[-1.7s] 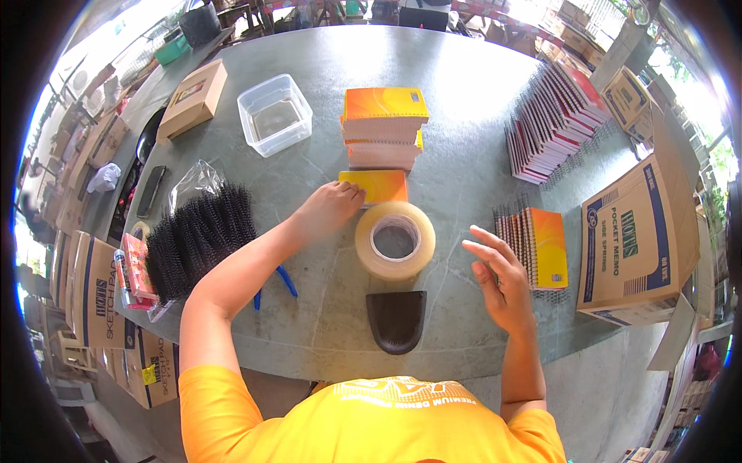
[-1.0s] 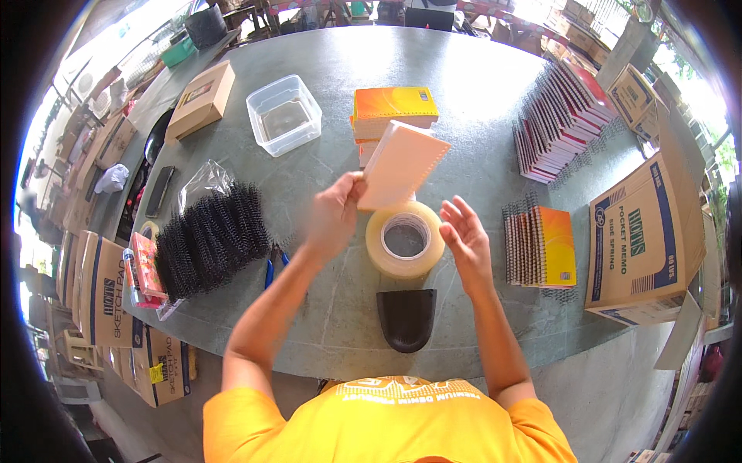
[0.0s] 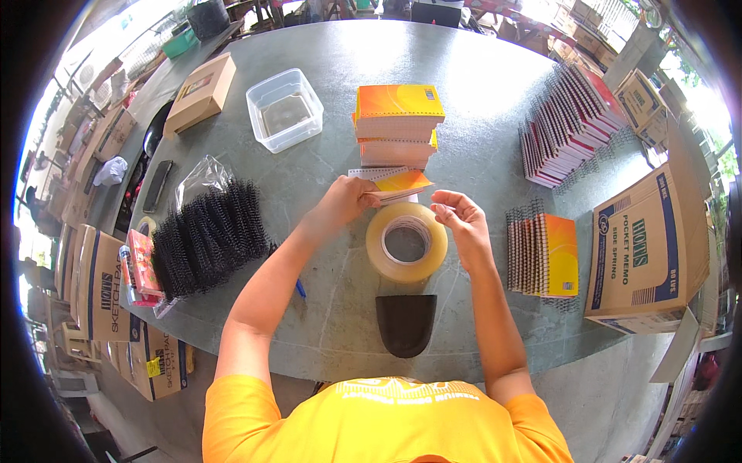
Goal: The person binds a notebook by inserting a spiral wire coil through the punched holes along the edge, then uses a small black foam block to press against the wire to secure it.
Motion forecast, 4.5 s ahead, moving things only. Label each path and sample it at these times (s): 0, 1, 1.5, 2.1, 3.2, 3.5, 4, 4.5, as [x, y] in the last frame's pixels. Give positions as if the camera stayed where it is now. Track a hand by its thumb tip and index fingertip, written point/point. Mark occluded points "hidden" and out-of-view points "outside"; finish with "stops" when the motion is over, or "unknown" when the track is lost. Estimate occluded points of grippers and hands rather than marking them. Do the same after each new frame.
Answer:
yellow-orange pocket notebook: [398, 184] [417, 186] [424, 187] [430, 207] [410, 235] [406, 227] [407, 221] [413, 222]
black spiral wire coil: hidden hidden hidden hidden hidden hidden [342, 212] [332, 257]
left hand: [374, 201]/[379, 196] [361, 212]/[376, 197] [361, 208]/[369, 192] [399, 209]/[404, 195] [367, 237]/[367, 222] [340, 221]/[336, 211] [348, 213]/[354, 209] [333, 225]/[317, 228]
right hand: [435, 206]/[433, 196] [423, 182]/[428, 174] [434, 183]/[437, 175] [445, 214]/[474, 182] [402, 242]/[401, 227] [404, 229]/[401, 223] [399, 228]/[392, 211] [393, 223]/[395, 217]

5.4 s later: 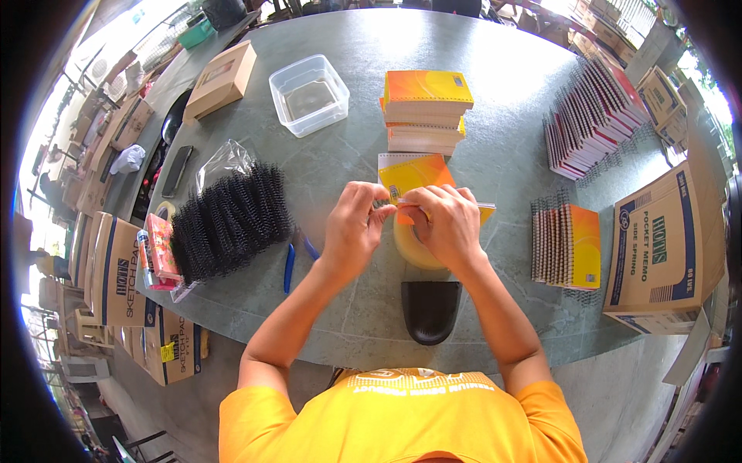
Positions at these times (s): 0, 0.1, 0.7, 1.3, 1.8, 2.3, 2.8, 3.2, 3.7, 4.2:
black foam block: [430, 311] [430, 311] [430, 311] [430, 311] [430, 311] [430, 311] [394, 246] [391, 205] [428, 202] [429, 314]
black spiral wire coil: [369, 208] [369, 207] [370, 212] [370, 207] [370, 201] [359, 212] [407, 205] [426, 213] [446, 213] [432, 215]
left hand: [390, 204]/[386, 192] [384, 211]/[385, 191] [395, 216]/[390, 210] [393, 197]/[387, 191] [391, 211]/[390, 193] [430, 320]/[424, 297] [376, 235]/[384, 203] [391, 241]/[408, 213] [401, 197]/[421, 161] [430, 304]/[439, 283]
right hand: [405, 209]/[410, 205] [410, 210]/[410, 203] [422, 213]/[411, 200] [414, 213]/[409, 205] [399, 211]/[405, 200] [437, 223]/[439, 210] [441, 221]/[440, 206] [439, 225]/[436, 212] [439, 231]/[434, 213] [448, 224]/[441, 210]

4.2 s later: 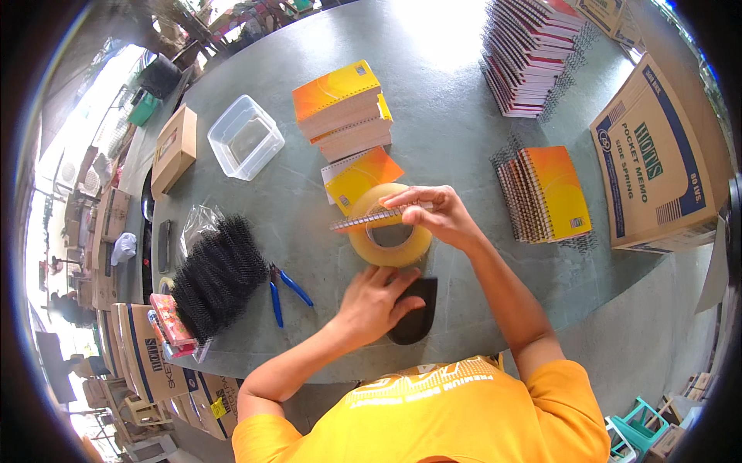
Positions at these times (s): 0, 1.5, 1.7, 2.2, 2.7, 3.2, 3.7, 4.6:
yellow-orange pocket notebook: [377, 218] [388, 226] [412, 215] [558, 166] [557, 194] stops
yellow-orange pocket notebook: [362, 179] [362, 179] [362, 179] [362, 179] [362, 179] [362, 179] [371, 182] [394, 195]
black spiral wire coil: [369, 219] [380, 226] [414, 215] [584, 165] [582, 192] stops
left hand: [411, 300]/[413, 277] [420, 226]/[422, 214] [416, 222]/[424, 195] [574, 244]/[584, 221] [533, 195]/[523, 171] [457, 155]/[456, 140] [349, 192]/[337, 164] [364, 212]/[350, 187]
right hand: [399, 217]/[388, 206] [417, 228]/[416, 215] [427, 226]/[423, 211] [598, 164]/[590, 148] [580, 195]/[572, 168] [585, 208]/[584, 164] [397, 250]/[395, 239] [424, 207]/[419, 186]

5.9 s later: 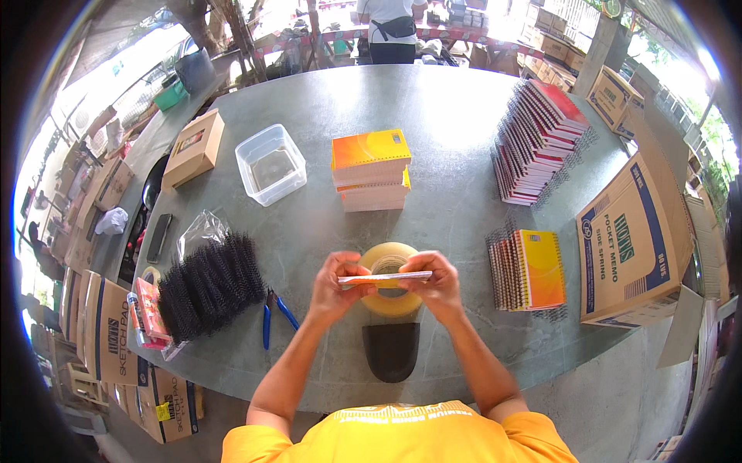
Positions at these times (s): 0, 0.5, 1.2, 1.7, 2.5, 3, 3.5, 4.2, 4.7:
black spiral wire coil: hidden hidden hidden hidden hidden hidden [214, 238] [313, 275] [328, 284]
left hand: [373, 283]/[362, 268] [362, 276]/[359, 262] [381, 288]/[369, 263] [394, 293]/[391, 282] [263, 265]/[255, 263] [260, 258]/[256, 258] [230, 234]/[229, 226] [316, 268]/[317, 256] [347, 284]/[349, 278]
right hand: [400, 281]/[409, 261] [410, 274]/[414, 264] [403, 281]/[410, 269] [405, 278]/[414, 259] [381, 286]/[382, 280] [380, 285]/[378, 279] [374, 276]/[375, 271] [374, 277]/[369, 270] [372, 277]/[368, 271]

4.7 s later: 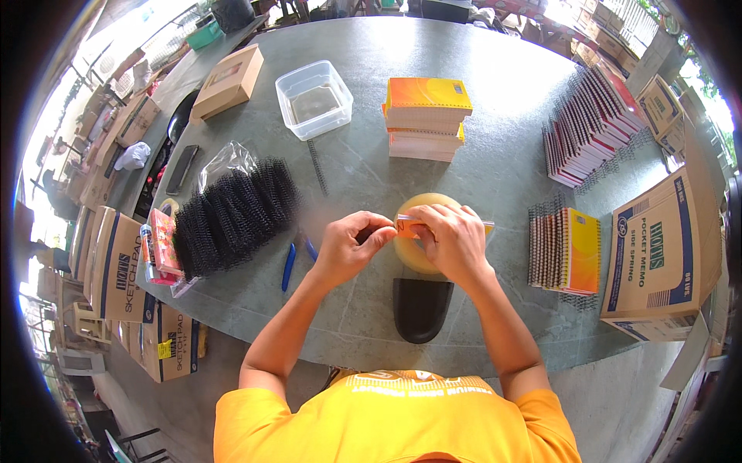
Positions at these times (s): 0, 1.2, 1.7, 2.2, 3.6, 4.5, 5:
black foam block: [421, 309] [424, 317] [391, 246] [421, 253] [426, 307] stops
black spiral wire coil: [365, 228] [377, 219] [375, 206] [414, 223] [431, 225] [433, 226] [436, 229]
left hand: [387, 231]/[388, 225] [415, 309]/[413, 278] [383, 250]/[398, 223] [402, 238]/[418, 213] [447, 239]/[444, 224] [445, 233]/[443, 221] [431, 232]/[435, 212]
right hand: [415, 227]/[411, 220] [444, 233]/[446, 220] [443, 239]/[440, 219] [441, 242]/[435, 227] [463, 241]/[458, 229] [459, 238]/[459, 224] [452, 235]/[454, 219]

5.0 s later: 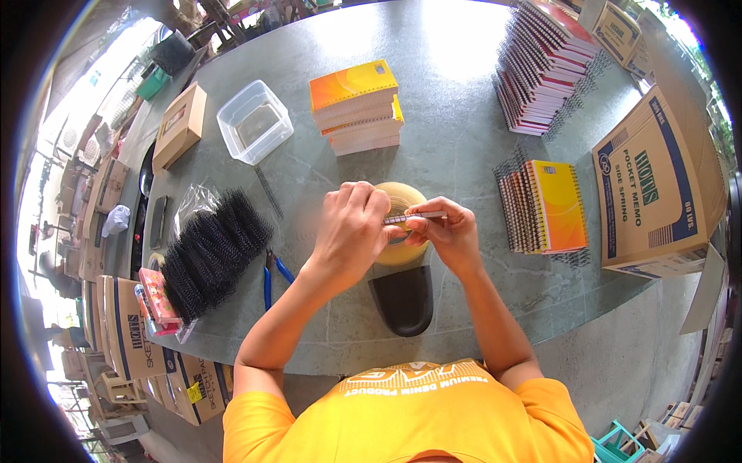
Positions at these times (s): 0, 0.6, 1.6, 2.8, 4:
yellow-orange pocket notebook: [401, 219] [400, 219] [398, 216] [420, 227] [559, 206]
black spiral wire coil: [391, 220] [395, 219] [406, 214] [417, 225] [537, 206]
left hand: [386, 225]/[382, 205] [393, 223]/[388, 204] [409, 227]/[398, 204] [385, 226]/[387, 205] [446, 241]/[453, 225]
right hand: [410, 222]/[409, 204] [414, 217]/[410, 202] [423, 224]/[420, 215] [442, 237]/[436, 220] [661, 164]/[692, 140]

